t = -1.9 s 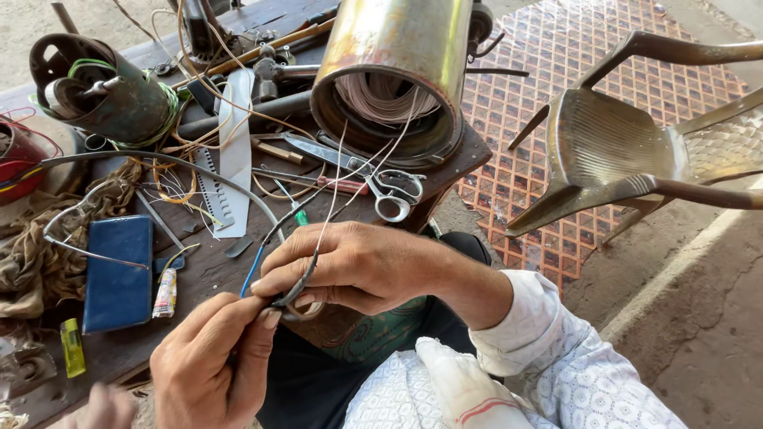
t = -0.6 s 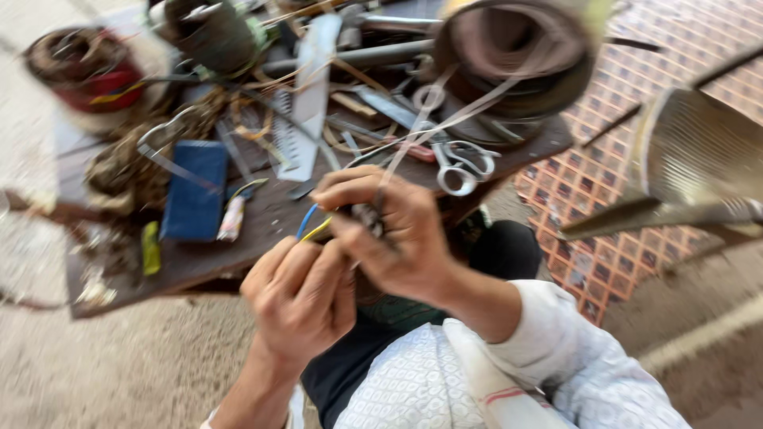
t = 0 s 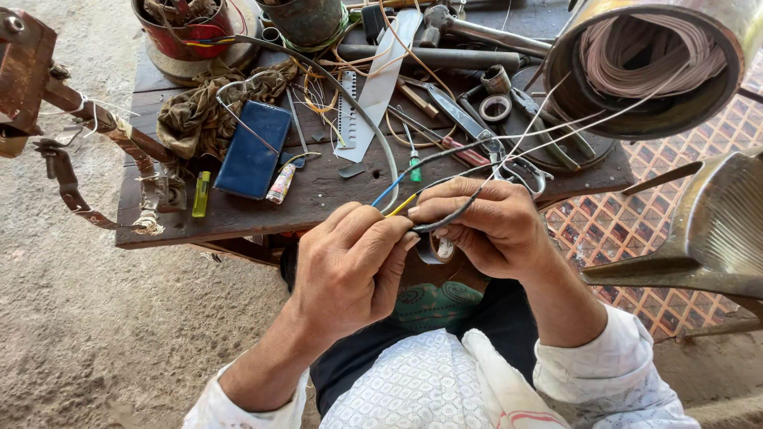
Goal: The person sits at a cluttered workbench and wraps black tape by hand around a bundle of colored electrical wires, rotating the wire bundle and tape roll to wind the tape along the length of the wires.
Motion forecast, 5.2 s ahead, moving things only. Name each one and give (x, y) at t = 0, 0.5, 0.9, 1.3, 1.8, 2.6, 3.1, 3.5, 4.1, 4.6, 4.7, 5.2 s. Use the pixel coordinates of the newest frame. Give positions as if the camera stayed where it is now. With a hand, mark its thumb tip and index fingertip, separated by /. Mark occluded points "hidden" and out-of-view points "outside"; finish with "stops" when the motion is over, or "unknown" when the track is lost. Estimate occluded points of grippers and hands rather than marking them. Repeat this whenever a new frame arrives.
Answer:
black tape roll: (434, 247) (447, 268) (423, 204) (440, 224) (474, 245) (476, 264) (442, 190) (467, 190) (439, 185) (418, 139) (415, 151) (419, 159)
bundle of colored electrical wires: (417, 222) (421, 223) (426, 222) (431, 224) (456, 222) (456, 222) (444, 213) (449, 205) (442, 204) (424, 183) (425, 189) (428, 190)
left hand: (412, 234)/(407, 221) (411, 235)/(414, 211) (424, 249)/(428, 226) (426, 240)/(421, 222) (457, 234)/(446, 225) (453, 229)/(445, 217) (425, 237)/(437, 211) (445, 239)/(453, 220) (443, 217)/(428, 213) (393, 181)/(413, 193) (393, 189)/(412, 204) (421, 208)/(402, 194)
right hand: (436, 226)/(421, 212) (450, 245)/(440, 239) (437, 228)/(453, 202) (449, 231)/(421, 198) (474, 234)/(452, 207) (475, 251)/(465, 234) (483, 257)/(464, 233) (461, 196)/(480, 168) (514, 194)/(494, 124) (516, 218)/(538, 138) (509, 208)/(499, 154) (455, 182)/(428, 164)

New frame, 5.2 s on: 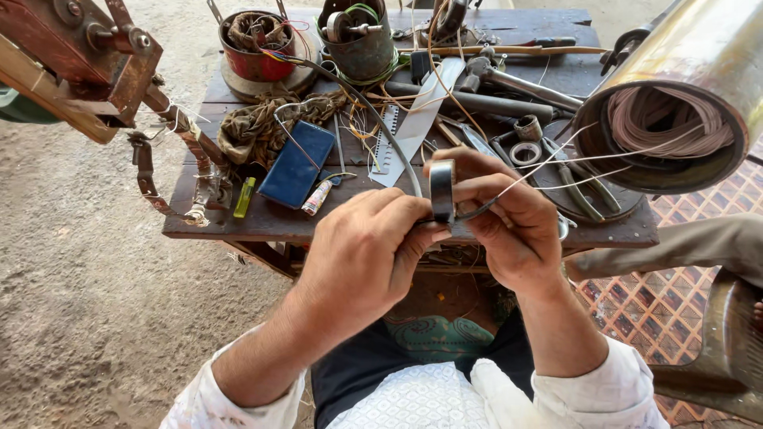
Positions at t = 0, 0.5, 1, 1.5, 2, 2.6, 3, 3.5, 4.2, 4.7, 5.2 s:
black tape roll: (442, 191) (464, 204) (468, 215) (465, 237) (457, 259) (474, 293) (445, 196) (439, 197) (459, 250) (477, 267) (469, 205)
bundle of colored electrical wires: (447, 218) (460, 226) (473, 225) (468, 219) (461, 231) (459, 234) (446, 223) (442, 219) (456, 226) (464, 227) (462, 216)
left hand: (439, 233)/(424, 219) (455, 242)/(450, 206) (458, 232)/(447, 214) (461, 223)/(450, 212) (458, 236)/(445, 223) (450, 245)/(451, 220) (425, 250)/(437, 223) (431, 218)/(416, 243) (449, 242)/(432, 232) (451, 237)/(450, 211) (445, 236)/(448, 219)
right hand: (471, 214)/(449, 196) (486, 221)/(489, 187) (475, 212)/(462, 186) (469, 217)/(460, 199) (459, 243)/(451, 225) (484, 282)/(467, 263) (502, 261)/(454, 239) (493, 210)/(488, 187) (459, 230)/(450, 213) (482, 251)/(467, 236) (471, 232)/(484, 222)

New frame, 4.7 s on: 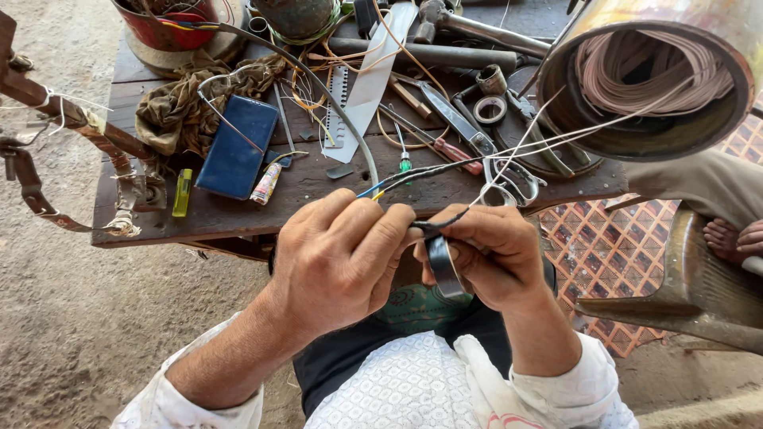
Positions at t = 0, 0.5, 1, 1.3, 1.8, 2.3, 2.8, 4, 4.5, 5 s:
black tape roll: (444, 266) (427, 198) (438, 210) (440, 238) (443, 251) (437, 215) (453, 218) (459, 282) (454, 196) (470, 232)
bundle of colored electrical wires: (424, 223) (421, 209) (426, 208) (431, 215) (435, 215) (424, 216) (440, 213) (404, 226) (440, 219) (460, 226)
left hand: (411, 238)/(405, 209) (404, 235)/(405, 216) (423, 227)/(401, 223) (428, 235)/(414, 216) (428, 227)/(416, 210) (407, 240)/(419, 213) (437, 228)/(430, 218) (396, 220)/(405, 199) (435, 252)/(434, 240) (451, 242)/(447, 217)
right hand: (448, 248)/(430, 230) (432, 232)/(447, 216) (461, 206)/(410, 187) (441, 218)/(427, 195) (442, 231)/(434, 216) (473, 246)/(447, 219) (457, 205)/(431, 184) (469, 266)/(451, 255) (467, 224)/(485, 209) (477, 220)/(455, 190)

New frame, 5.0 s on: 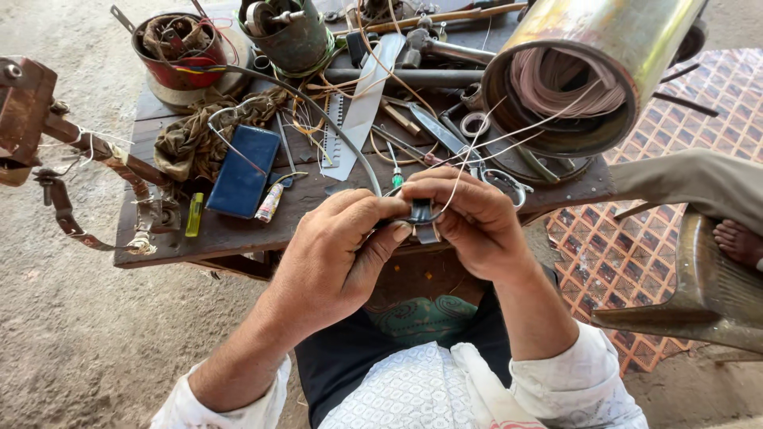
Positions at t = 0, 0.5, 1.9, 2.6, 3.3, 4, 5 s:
black tape roll: (426, 224) (430, 234) (397, 168) (388, 139) (400, 185) (423, 229) (407, 187)
bundle of colored electrical wires: (415, 218) (419, 214) (389, 202) (386, 168) (395, 196) (404, 206) (390, 195)
left hand: (405, 230)/(401, 210) (417, 224)/(409, 213) (397, 213)/(388, 205) (382, 176)/(381, 199) (396, 215)/(382, 209) (403, 221)/(396, 213) (400, 210)/(382, 210)
right hand: (431, 213)/(411, 188) (429, 209)/(416, 199) (413, 190)/(426, 158) (418, 159)/(416, 100) (401, 165)/(391, 163) (417, 210)/(413, 201) (404, 167)/(404, 137)

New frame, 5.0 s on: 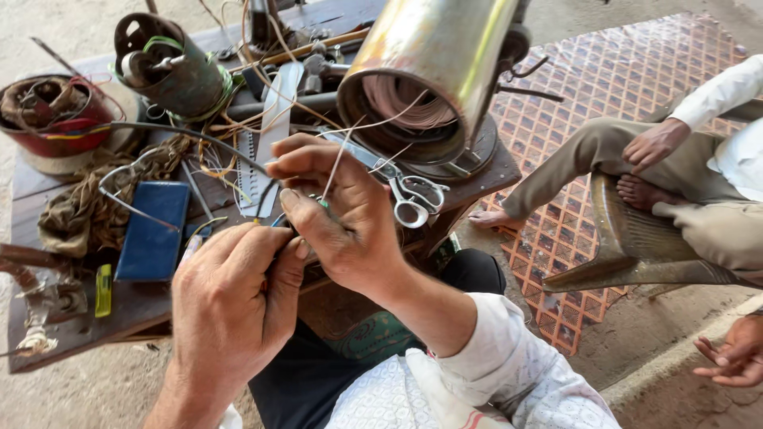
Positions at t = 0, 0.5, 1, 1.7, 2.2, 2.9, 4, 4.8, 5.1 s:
black tape roll: (305, 214) (311, 247) (277, 199) (305, 252) (314, 262) (378, 256) (354, 208) (358, 199) (358, 199)
bundle of colored electrical wires: (288, 226) (290, 223) (292, 223) (295, 227) (298, 228) (300, 217) (322, 247) (341, 249) (336, 248)
left hand: (302, 240)/(284, 244) (282, 221)/(272, 222) (275, 244)/(283, 222) (278, 226)/(272, 216) (275, 229)/(282, 212) (285, 230)/(296, 227) (325, 269)/(322, 225) (355, 272)/(373, 264) (348, 266)/(339, 243)
right hand: (298, 196)/(290, 166) (318, 226)/(302, 223) (329, 235)/(300, 177) (332, 232)/(319, 223) (338, 241)/(316, 227) (372, 245)/(351, 230) (356, 207)/(359, 188) (383, 239)/(351, 221) (358, 241)/(352, 235)

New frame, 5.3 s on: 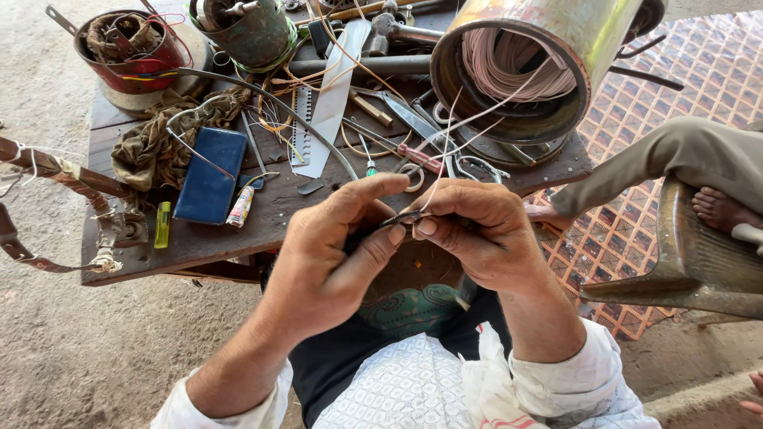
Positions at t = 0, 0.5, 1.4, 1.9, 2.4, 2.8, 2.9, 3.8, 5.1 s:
black tape roll: (410, 176) (410, 176) (410, 176) (410, 176) (410, 176) (410, 176) (410, 176) (404, 179) (347, 296)
bundle of colored electrical wires: (399, 218) (413, 201) (390, 208) (379, 203) (363, 208) (353, 212) (350, 226) (384, 214) (384, 214)
left hand: (392, 235)/(402, 195) (406, 207)/(412, 193) (374, 221)/(403, 211) (361, 203)/(379, 228) (350, 207)/(372, 223) (336, 220)/(365, 202) (321, 227)/(335, 197) (421, 226)/(409, 191) (330, 303)/(327, 288)
right hand: (420, 230)/(417, 226) (428, 218)/(418, 211) (442, 281)/(429, 276) (483, 143)/(480, 136) (471, 115)/(475, 103) (454, 107)/(452, 96) (448, 108)/(440, 90) (460, 153)/(452, 150) (357, 311)/(350, 292)

